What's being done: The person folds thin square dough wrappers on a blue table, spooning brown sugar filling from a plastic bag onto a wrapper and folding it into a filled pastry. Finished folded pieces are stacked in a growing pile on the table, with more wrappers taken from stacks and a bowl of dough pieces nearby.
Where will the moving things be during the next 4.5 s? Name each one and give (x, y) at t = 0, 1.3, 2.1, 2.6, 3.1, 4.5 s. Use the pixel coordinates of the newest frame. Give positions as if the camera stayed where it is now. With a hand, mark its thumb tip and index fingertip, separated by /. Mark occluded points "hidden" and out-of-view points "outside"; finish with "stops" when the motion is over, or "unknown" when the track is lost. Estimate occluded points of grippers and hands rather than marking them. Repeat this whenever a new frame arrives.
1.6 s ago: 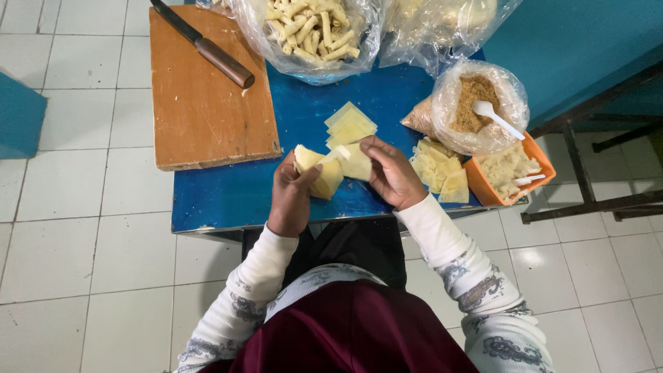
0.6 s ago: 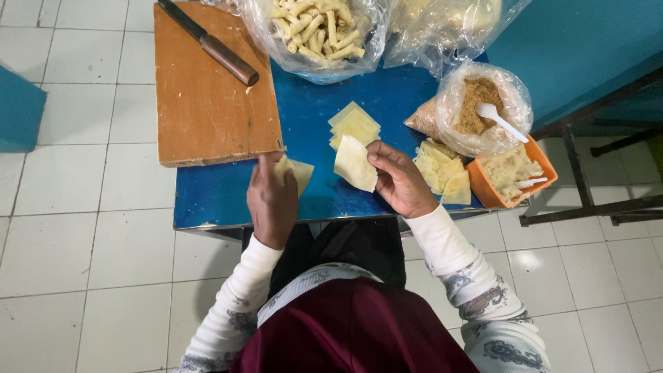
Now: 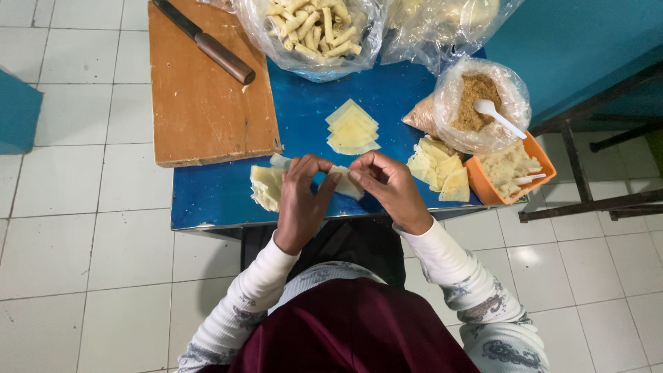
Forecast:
thin square dough wrapper: (347, 182) (336, 169) (345, 170) (348, 166) (347, 167) (349, 151)
left hand: (338, 175)/(330, 173) (341, 177)/(337, 176) (346, 176)/(342, 175) (323, 167)/(326, 166) (345, 170)/(328, 163) (318, 167)/(308, 154)
right hand: (354, 174)/(354, 174) (346, 179)/(350, 172) (358, 173)/(352, 173) (372, 165)/(359, 161) (353, 180)/(352, 166) (359, 156)/(354, 145)

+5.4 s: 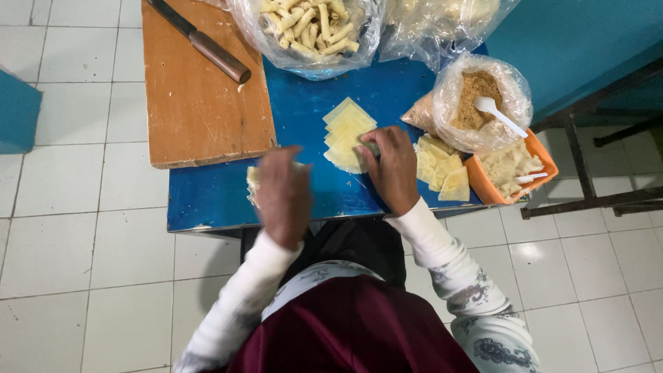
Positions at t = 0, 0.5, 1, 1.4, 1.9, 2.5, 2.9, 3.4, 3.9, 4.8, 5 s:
stack of square dough wrappers: (255, 184) (275, 189) (274, 187) (288, 180) (317, 179) (321, 187) (289, 181) (315, 179) (325, 189) (303, 182) (328, 185)
thin square dough wrapper: hidden hidden (373, 127) (347, 158) (351, 156) hidden hidden hidden hidden hidden hidden
thin square dough wrapper: hidden hidden hidden hidden hidden hidden hidden hidden (357, 160) (349, 179) hidden
left hand: (307, 164)/(297, 149) (265, 182)/(258, 179) (263, 180)/(255, 171) (276, 182)/(270, 171) (318, 180)/(309, 173) (306, 178)/(306, 166) (271, 174)/(269, 169) (295, 173)/(300, 170) (300, 176)/(305, 176) (285, 177)/(289, 174) (309, 173)/(316, 174)
right hand: (360, 147)/(368, 139) (279, 191)/(287, 174) (378, 135)/(377, 131) (358, 172)/(355, 164) (321, 186)/(331, 174) (370, 166)/(365, 165) (357, 170)/(355, 163) (344, 186)/(348, 166) (376, 160)/(372, 157) (353, 197)/(353, 183) (335, 195)/(342, 178)

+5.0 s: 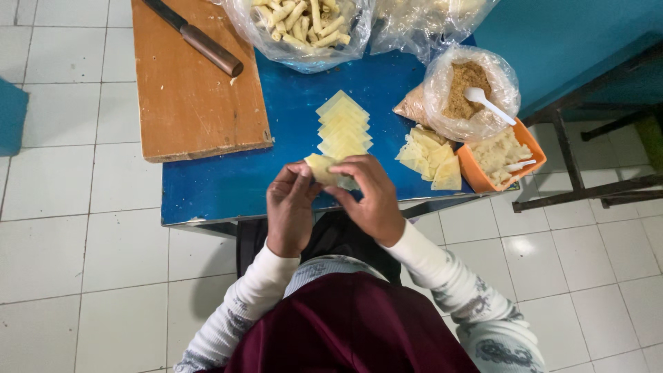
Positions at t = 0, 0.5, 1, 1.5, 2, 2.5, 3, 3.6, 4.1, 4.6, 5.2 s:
stack of square dough wrappers: (322, 170) (334, 175) (328, 170) (330, 181) (327, 183) (271, 178) (299, 182) (344, 192) (347, 195) (356, 193) (356, 193)
left hand: (303, 167)/(310, 168) (335, 175)/(327, 170) (327, 177)/(323, 179) (327, 182)/(321, 184) (299, 179)/(295, 181) (240, 180)/(240, 185) (293, 184)/(272, 181) (332, 184)/(322, 170) (338, 204)/(346, 181) (344, 212)/(345, 186) (339, 212)/(342, 188)
right hand: (330, 188)/(336, 171) (343, 177)/(338, 178) (336, 181)/(337, 176) (344, 181)/(339, 176) (369, 167)/(366, 163) (352, 181)/(352, 176) (345, 196)/(342, 181) (353, 179)/(360, 174) (354, 183)/(363, 167) (439, 173)/(455, 154) (461, 182)/(479, 169)

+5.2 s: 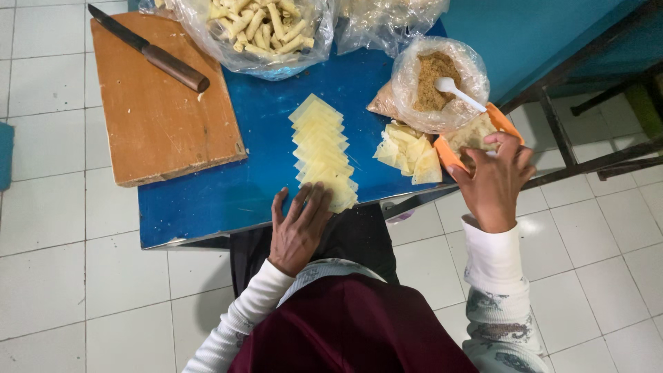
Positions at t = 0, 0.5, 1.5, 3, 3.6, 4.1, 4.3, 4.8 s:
left hand: (329, 214)/(329, 190) (328, 214)/(327, 190) (333, 215)/(328, 190) (342, 212)/(323, 173) (331, 198)/(318, 164) (334, 186)/(317, 172) (337, 191)/(318, 177) (327, 172)/(315, 141)
right hand: (448, 172)/(464, 157) (461, 178)/(475, 173) (439, 178)/(454, 165) (368, 161)/(335, 144) (371, 162)/(336, 144) (364, 156)/(324, 143) (365, 149)/(327, 134) (357, 144)/(321, 125)

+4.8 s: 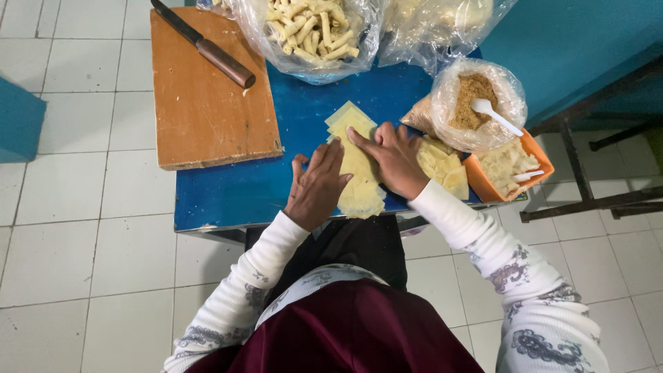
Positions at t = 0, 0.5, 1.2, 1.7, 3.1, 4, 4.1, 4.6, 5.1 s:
white plastic spoon: (494, 116) (494, 116) (494, 116) (494, 116) (494, 116) (494, 116) (494, 116) (480, 113) (473, 120)
left hand: (350, 178)/(342, 147) (352, 172)/(341, 152) (355, 169)/(342, 148) (353, 169)/(340, 149) (345, 169)/(335, 147) (346, 162)/(339, 145) (341, 160)/(337, 145) (343, 191)/(330, 175) (339, 202)/(331, 190)
right hand: (380, 154)/(348, 132) (386, 147)/(347, 132) (375, 101)/(342, 81) (380, 109)/(350, 86) (460, 229)/(443, 187) (464, 127)/(449, 104) (503, 112)/(502, 93) (492, 128)/(491, 117) (486, 132)/(484, 124)

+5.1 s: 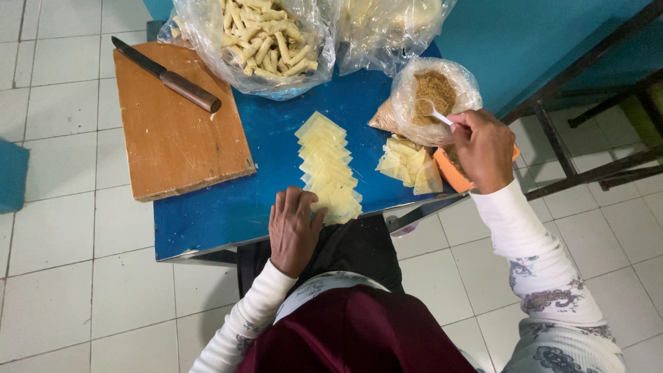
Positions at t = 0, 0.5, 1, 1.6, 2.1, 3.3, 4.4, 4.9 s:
white plastic spoon: (437, 115) (431, 115) (446, 115) (358, 205) (348, 211) (439, 99) stops
left hand: (323, 211)/(313, 200) (322, 210)/(314, 200) (319, 205)/(319, 204) (318, 211)/(313, 188) (316, 210)/(313, 183) (334, 223)/(328, 206) (333, 206)/(327, 203) (329, 199)/(324, 199)
right hand: (456, 124)/(452, 117) (449, 125)/(444, 117) (469, 129)/(463, 121) (384, 211)/(378, 204) (382, 223)/(369, 213) (352, 226)/(356, 205) (337, 208)/(340, 201) (337, 204)/(341, 195)

